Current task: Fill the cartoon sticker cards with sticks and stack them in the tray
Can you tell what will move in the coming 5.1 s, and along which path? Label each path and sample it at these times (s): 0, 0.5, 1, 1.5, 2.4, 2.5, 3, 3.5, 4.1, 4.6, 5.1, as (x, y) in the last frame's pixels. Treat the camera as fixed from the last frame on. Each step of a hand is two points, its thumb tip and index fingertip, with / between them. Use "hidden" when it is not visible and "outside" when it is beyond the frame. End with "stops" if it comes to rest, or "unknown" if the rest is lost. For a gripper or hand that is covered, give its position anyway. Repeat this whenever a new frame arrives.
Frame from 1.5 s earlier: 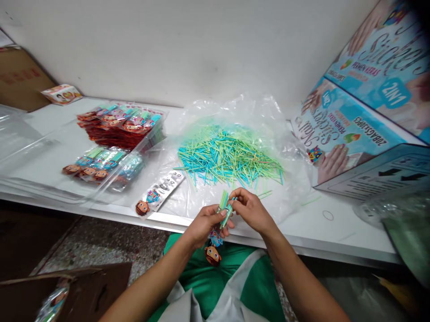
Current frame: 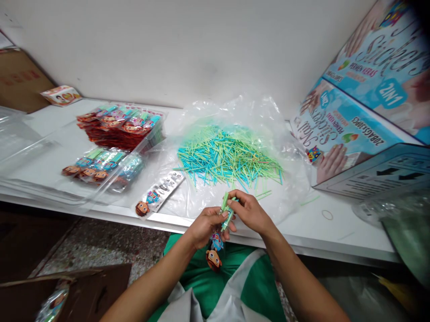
cartoon sticker card packet: (218, 239) (217, 237) (214, 235) (212, 216) (214, 203) (198, 194) (88, 152) (81, 163) stops
bunch of green and blue sticks: (227, 209) (227, 208) (226, 208) (214, 195) (214, 200) (199, 188) (96, 146) hidden hidden hidden hidden
cartoon sticker card packet: (160, 192) (160, 192) (160, 192) (160, 192) (160, 192) (160, 192) (160, 192) (160, 192) (161, 191) (170, 204) (203, 204)
left hand: (230, 213)/(235, 218) (228, 212)/(234, 216) (229, 215)/(229, 222) (217, 202)/(221, 202) (216, 207)/(219, 204) (199, 197)/(201, 192) (95, 156)/(86, 144) (131, 148)/(132, 143) (164, 178)/(158, 179) (182, 188)/(179, 189) (202, 184)/(198, 187)
right hand: (230, 203)/(227, 204) (230, 204)/(229, 205) (229, 191)/(226, 195) (226, 200)/(224, 202) (231, 190)/(228, 190) (234, 189)/(231, 187) (239, 186)/(238, 187) (239, 185)/(230, 187) (244, 196)/(242, 200) (239, 199)/(238, 204) (211, 203)/(210, 200)

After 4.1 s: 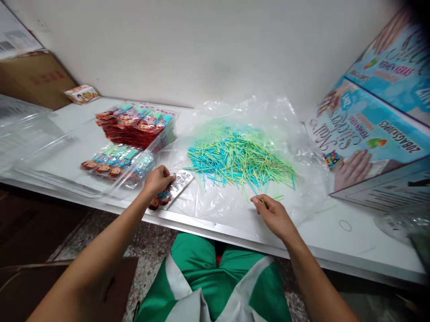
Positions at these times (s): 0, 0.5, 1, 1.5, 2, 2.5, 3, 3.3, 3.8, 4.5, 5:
cartoon sticker card packet: (171, 189) (179, 202) (213, 205) (224, 212) (220, 212) stops
bunch of green sticks: hidden hidden hidden hidden hidden hidden hidden (266, 179) (274, 174) (263, 174) (249, 191)
left hand: (175, 177)/(168, 177) (192, 187)/(189, 188) (214, 185)/(208, 187) (230, 197)/(226, 198) (228, 199)/(222, 201) (221, 198)/(218, 199) stops
right hand: (255, 200)/(253, 204) (250, 202)/(248, 207) (222, 204)/(221, 201) (227, 205)/(230, 212) (280, 202)/(272, 196) (285, 172)/(287, 174) (266, 180)/(267, 184) (262, 178)/(266, 185) (272, 171)/(272, 175) (261, 173)/(257, 173) (246, 193)/(242, 192)

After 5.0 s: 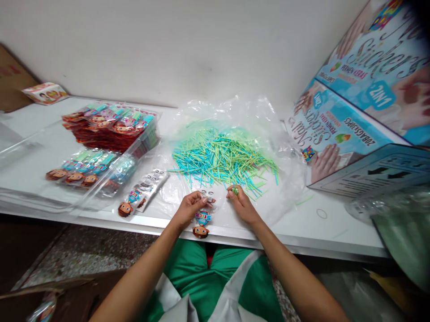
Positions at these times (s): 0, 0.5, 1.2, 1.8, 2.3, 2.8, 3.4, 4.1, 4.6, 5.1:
cartoon sticker card packet: (204, 214) (199, 212) (201, 220) (205, 221) (211, 221) (211, 220) (208, 221) (215, 215) (213, 241) (219, 237)
bunch of green sticks: (235, 191) (254, 184) (238, 196) (247, 187) (243, 194) (241, 195) (230, 198) (225, 213) (231, 214) (223, 204)
left hand: (207, 200)/(205, 201) (201, 196)/(199, 195) (205, 203)/(201, 202) (208, 202)/(204, 202) (213, 205)/(210, 202) (214, 206)/(217, 205) (220, 213)/(217, 216) (217, 215)/(220, 215) (226, 219)/(224, 225) (227, 214)/(229, 217)
right hand: (232, 192)/(229, 191) (247, 184)/(248, 189) (241, 202)/(243, 202) (243, 190)/(240, 189) (239, 194)/(236, 197) (238, 197)/(234, 195) (231, 203)/(222, 201) (229, 221)/(220, 201) (232, 219)/(215, 196) (225, 190)/(219, 185)

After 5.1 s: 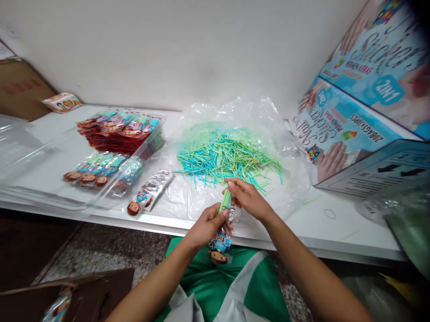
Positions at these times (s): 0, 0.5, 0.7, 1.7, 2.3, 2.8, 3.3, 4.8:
cartoon sticker card packet: (222, 233) (223, 234) (223, 234) (224, 237) (224, 240) (223, 238) (222, 240) (224, 208)
bunch of green sticks: (226, 201) (224, 201) (224, 201) (229, 209) (228, 211) (228, 210) (229, 212) (220, 209)
left hand: (230, 211)/(232, 215) (228, 209)/(230, 214) (229, 210)/(230, 214) (230, 212)/(232, 219) (230, 212)/(233, 221) (230, 213)/(232, 221) (230, 214)/(232, 220) (224, 219)/(223, 199)
right hand: (228, 187)/(222, 184) (232, 203)/(230, 203) (234, 203)/(229, 200) (233, 202)/(231, 203) (232, 201)/(231, 202) (231, 202)/(229, 199) (234, 205)/(231, 204) (237, 202)/(232, 199)

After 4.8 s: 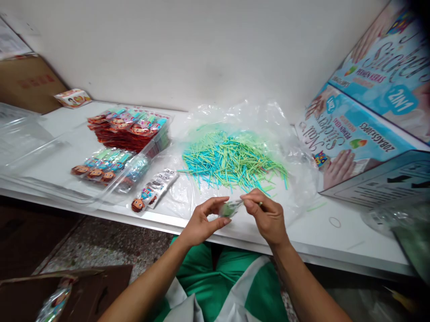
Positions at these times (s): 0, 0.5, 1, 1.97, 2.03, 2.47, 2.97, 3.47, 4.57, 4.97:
cartoon sticker card packet: (230, 209) (225, 209) (221, 207) hidden hidden hidden hidden hidden hidden hidden
cartoon sticker card packet: (153, 190) (153, 190) (153, 190) (153, 190) (153, 190) (160, 184) (156, 188) (170, 184) (202, 213) (201, 213)
left hand: (230, 221)/(229, 200) (226, 216)/(229, 213) (219, 213)/(222, 211) unknown
right hand: (244, 205)/(239, 202) (238, 201)/(233, 193) (235, 201)/(231, 186) (245, 196)/(241, 188) (247, 194)/(241, 186) (247, 201)/(242, 201) (255, 201)/(251, 201) (275, 195)/(270, 190) (256, 180)/(258, 182) (258, 172)/(262, 174)

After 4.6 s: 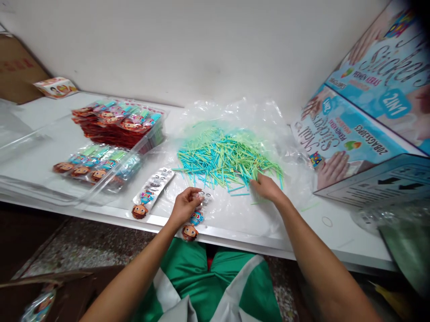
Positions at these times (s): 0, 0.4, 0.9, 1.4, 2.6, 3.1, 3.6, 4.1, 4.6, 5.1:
cartoon sticker card packet: (197, 215) (196, 215) (196, 216) (195, 215) (204, 215) (211, 212) (216, 211) (215, 214) (211, 222) (213, 215)
bunch of green sticks: (255, 176) (258, 172) (256, 176) (243, 190) (242, 197) (241, 202) (236, 205) (237, 203) (236, 198) (229, 210)
left hand: (204, 198)/(202, 192) (203, 199)/(201, 192) (204, 199)/(201, 192) (200, 197)/(198, 189) (201, 201)/(202, 199) (210, 198)/(214, 192) (218, 197)/(222, 193) (217, 200)/(219, 196) (221, 211)/(219, 211) (222, 216)/(222, 220)
right hand: (252, 180)/(254, 182) (255, 172)/(258, 174) (253, 176)/(248, 179) (242, 190)/(239, 193) (239, 198)/(236, 199) (240, 205)/(237, 208) (234, 209)/(231, 211) (234, 205)/(230, 208) (235, 205)/(229, 201) (232, 219)/(221, 203)

